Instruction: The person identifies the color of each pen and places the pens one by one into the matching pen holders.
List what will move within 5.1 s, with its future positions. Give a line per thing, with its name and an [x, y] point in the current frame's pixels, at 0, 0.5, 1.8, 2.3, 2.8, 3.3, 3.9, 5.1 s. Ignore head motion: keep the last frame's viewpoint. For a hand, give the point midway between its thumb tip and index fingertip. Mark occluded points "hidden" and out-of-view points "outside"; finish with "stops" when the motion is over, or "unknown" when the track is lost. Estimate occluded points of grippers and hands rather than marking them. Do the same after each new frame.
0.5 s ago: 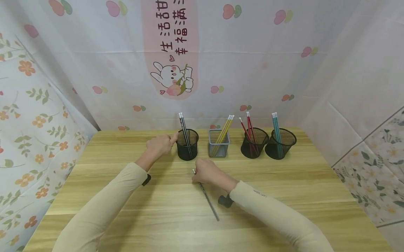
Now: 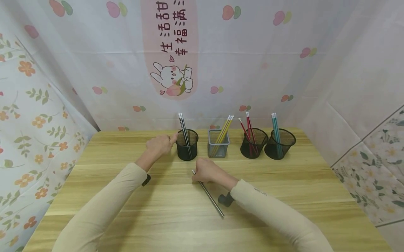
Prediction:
black pencil with white eraser: [208, 194] [211, 194] [222, 186] [217, 174] [210, 157] [201, 137] [195, 120] [191, 140]
right hand: [200, 179] [202, 179] [214, 167] [214, 156] [211, 139] [206, 122] [201, 106] [197, 126]

